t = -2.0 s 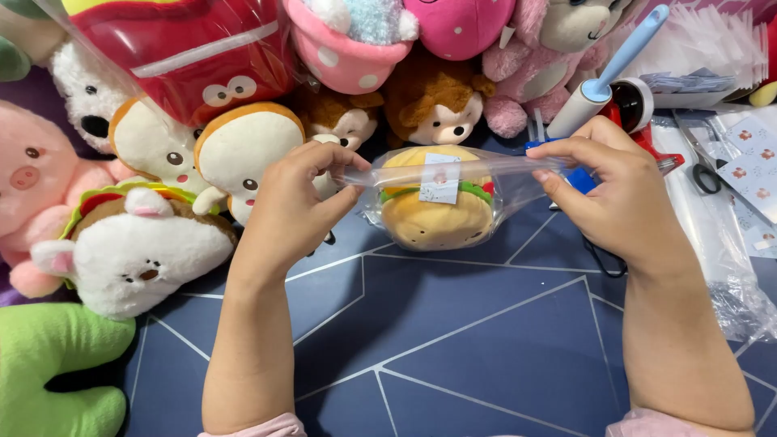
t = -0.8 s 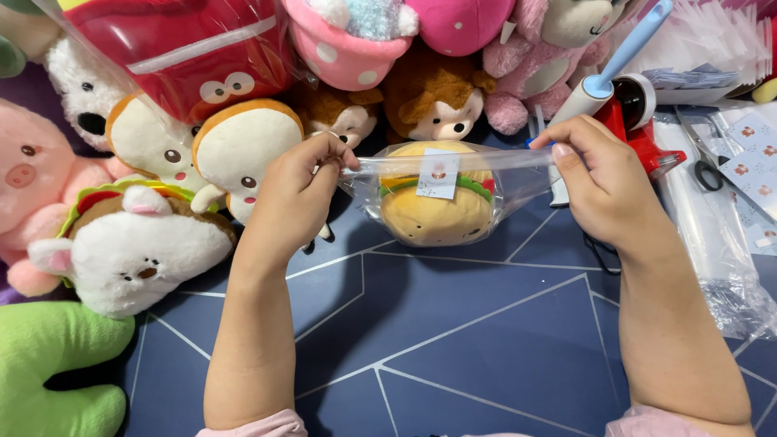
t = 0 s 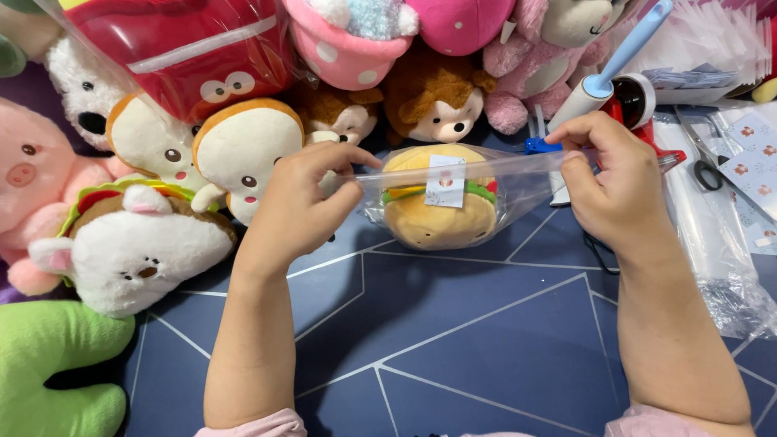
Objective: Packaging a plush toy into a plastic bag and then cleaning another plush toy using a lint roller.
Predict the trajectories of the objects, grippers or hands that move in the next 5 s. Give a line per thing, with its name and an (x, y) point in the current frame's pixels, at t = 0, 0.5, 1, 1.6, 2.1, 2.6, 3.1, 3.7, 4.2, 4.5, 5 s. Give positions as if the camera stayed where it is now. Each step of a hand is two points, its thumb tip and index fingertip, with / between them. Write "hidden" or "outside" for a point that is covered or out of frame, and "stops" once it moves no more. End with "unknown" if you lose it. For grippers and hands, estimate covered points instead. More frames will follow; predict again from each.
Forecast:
burger plush toy in clear plastic bag: (439, 198) (439, 199) (438, 199) (441, 213) (436, 220) (436, 241) (439, 242) (448, 204) (452, 210) (453, 213) (451, 223)
left hand: (345, 192)/(378, 172) (376, 169)/(374, 189) (375, 180)/(375, 187) (418, 214)/(386, 227) (392, 205)/(387, 211) (394, 217)/(387, 214) (408, 222)/(388, 231) (390, 202)/(389, 181) (400, 194)/(384, 209) (392, 196)/(388, 213) (396, 216)/(376, 237)
right hand: (575, 154)/(550, 142) (536, 161)/(537, 169) (535, 162)/(533, 169) (558, 181)/(552, 191) (532, 183)/(532, 190) (522, 221)/(524, 192) (518, 210)/(519, 212) (535, 166)/(534, 165) (544, 190)/(540, 189) (554, 191)/(542, 194) (539, 197)/(555, 212)

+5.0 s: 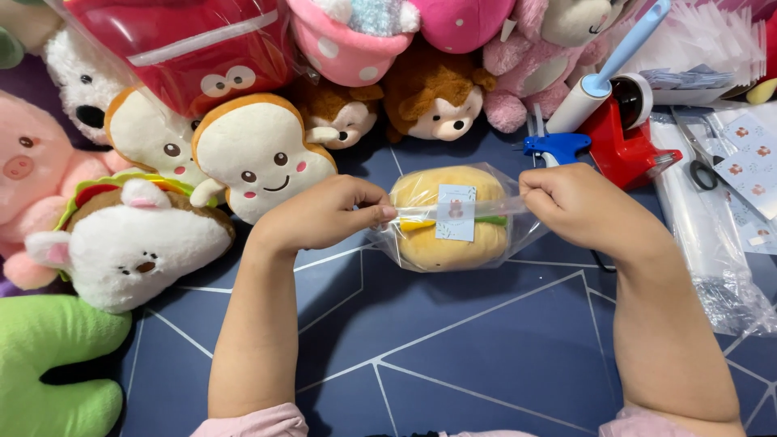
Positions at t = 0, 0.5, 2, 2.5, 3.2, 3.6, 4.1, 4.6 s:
burger plush toy in clear plastic bag: (450, 218) (452, 208) (450, 212) (447, 202) (441, 185) (440, 180) (440, 183) (445, 196)
left hand: (396, 212)/(376, 232) (403, 190)/(396, 215) (390, 217)/(392, 236) (388, 198)/(384, 218) (384, 183)/(387, 177) (375, 179)/(383, 169) (382, 191)/(374, 175) (349, 179)/(345, 177)
right hand: (538, 194)/(554, 209) (522, 188)/(515, 203) (510, 201)/(511, 190) (505, 194)/(508, 185) (495, 188)/(503, 180) (511, 177)/(518, 172) (552, 158)/(561, 158) (570, 174)/(592, 162)

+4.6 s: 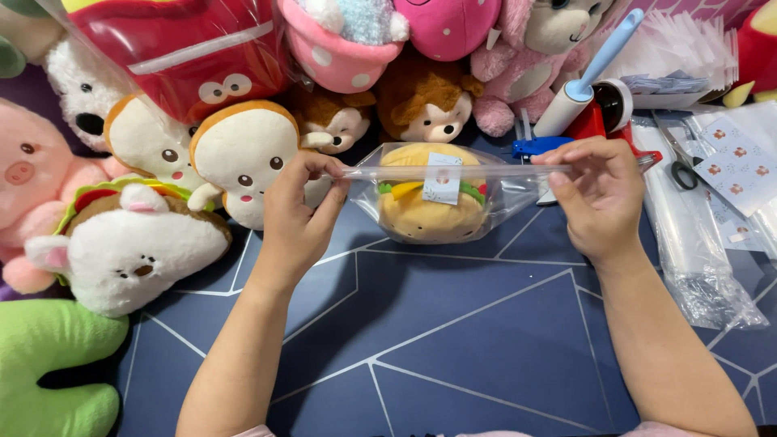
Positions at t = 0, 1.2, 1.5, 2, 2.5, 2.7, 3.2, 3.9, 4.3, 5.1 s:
burger plush toy in clear plastic bag: (433, 193) (431, 206) (431, 210) (430, 209) (431, 215) (430, 219) (431, 220) (430, 213) stops
left hand: (341, 178)/(337, 176) (371, 190)/(364, 200) (357, 180)/(366, 183) (352, 179)/(368, 192) (345, 171)/(358, 189) (344, 176)/(358, 185) (340, 160)/(309, 127) (350, 173)/(353, 154) (334, 166)/(333, 173) (328, 161)/(329, 140)
right hand: (553, 171)/(573, 159) (502, 184)/(493, 189) (527, 181)/(512, 183) (534, 175)/(522, 184) (530, 172)/(515, 186) (536, 179)/(518, 182) (582, 138)/(614, 109) (546, 170)/(551, 145) (573, 167)/(575, 164) (596, 149)/(601, 153)

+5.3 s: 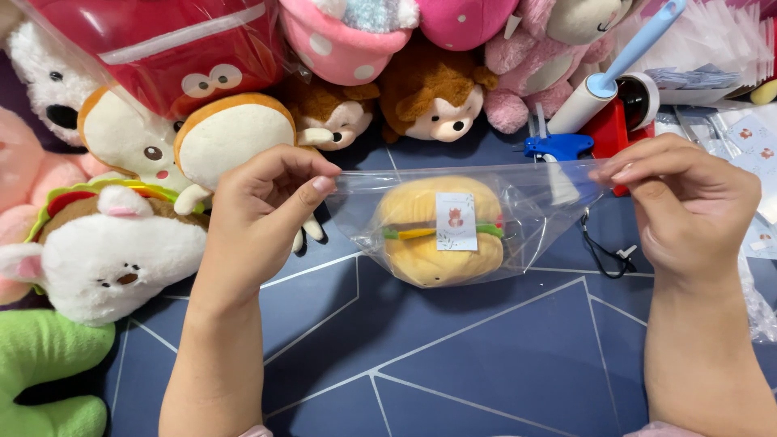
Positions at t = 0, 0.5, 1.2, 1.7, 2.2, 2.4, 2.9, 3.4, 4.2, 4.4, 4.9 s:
left hand: (327, 178)/(334, 174) (326, 184)/(351, 182) (333, 185)/(338, 175) (340, 196)/(345, 184) (323, 179)/(324, 177) (322, 179)/(313, 151) (317, 185)/(290, 170) (311, 193)/(329, 190) (335, 228)/(336, 211) (337, 219)/(339, 218) (337, 208)/(337, 212)
right hand: (630, 169)/(619, 178) (620, 167)/(607, 159) (631, 156)/(619, 165) (637, 160)/(636, 169) (632, 164)/(629, 172) (632, 164)/(630, 175) (630, 169)/(626, 180) (628, 171)/(613, 173) (554, 228)/(561, 197) (567, 214)/(561, 202) (582, 201)/(567, 188)

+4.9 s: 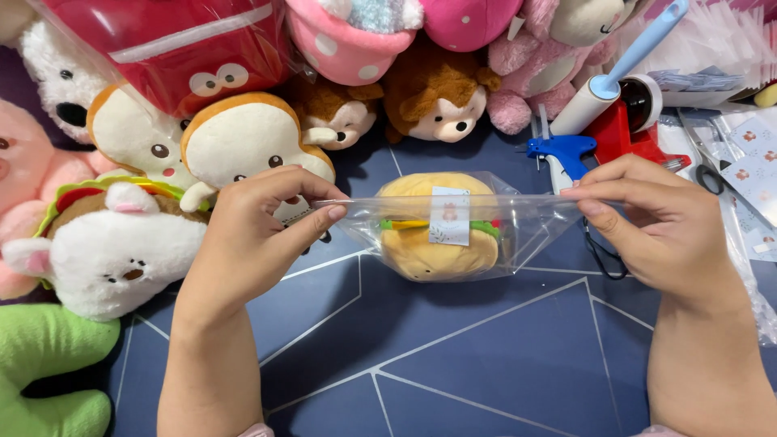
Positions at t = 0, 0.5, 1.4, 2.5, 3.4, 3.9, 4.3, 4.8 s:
left hand: (341, 205)/(341, 209) (326, 204)/(339, 199) (324, 202)/(323, 204) (321, 200)/(305, 184) (331, 196)/(361, 184) (328, 182)/(328, 173) (317, 191)/(314, 202) (349, 232)/(360, 206)
right hand: (584, 201)/(569, 188) (596, 191)/(584, 190) (599, 198)/(601, 174) (619, 195)/(642, 176) (612, 185)/(615, 174) (620, 177)/(630, 161) (621, 184)/(599, 190) (589, 216)/(580, 186)

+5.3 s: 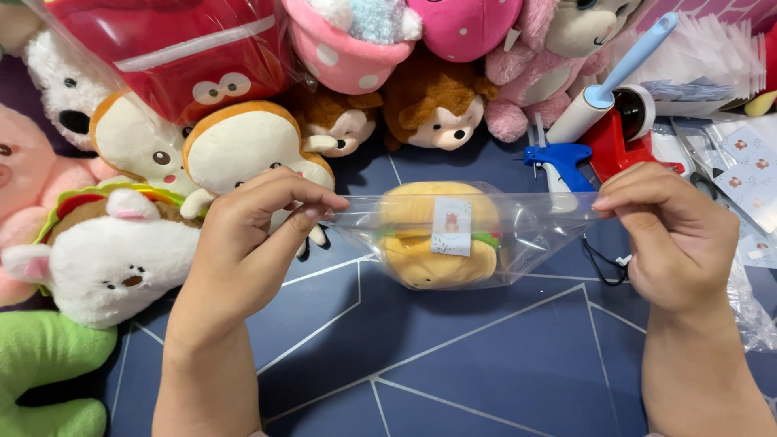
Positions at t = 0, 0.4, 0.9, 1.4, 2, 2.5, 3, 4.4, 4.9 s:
left hand: (314, 209)/(341, 206) (321, 211)/(343, 202) (335, 205)/(341, 192) (337, 206)/(335, 194) (320, 192)/(339, 181) (325, 199)/(329, 177) (335, 205)/(345, 203) (342, 233)/(347, 204) (321, 194)/(347, 194)
right hand: (621, 196)/(603, 206) (621, 202)/(586, 194) (569, 207)/(564, 187) (601, 209)/(602, 155) (573, 219)/(576, 190) (606, 204)/(637, 183) (602, 207)/(614, 165) (584, 234)/(589, 181) (592, 223)/(587, 197)

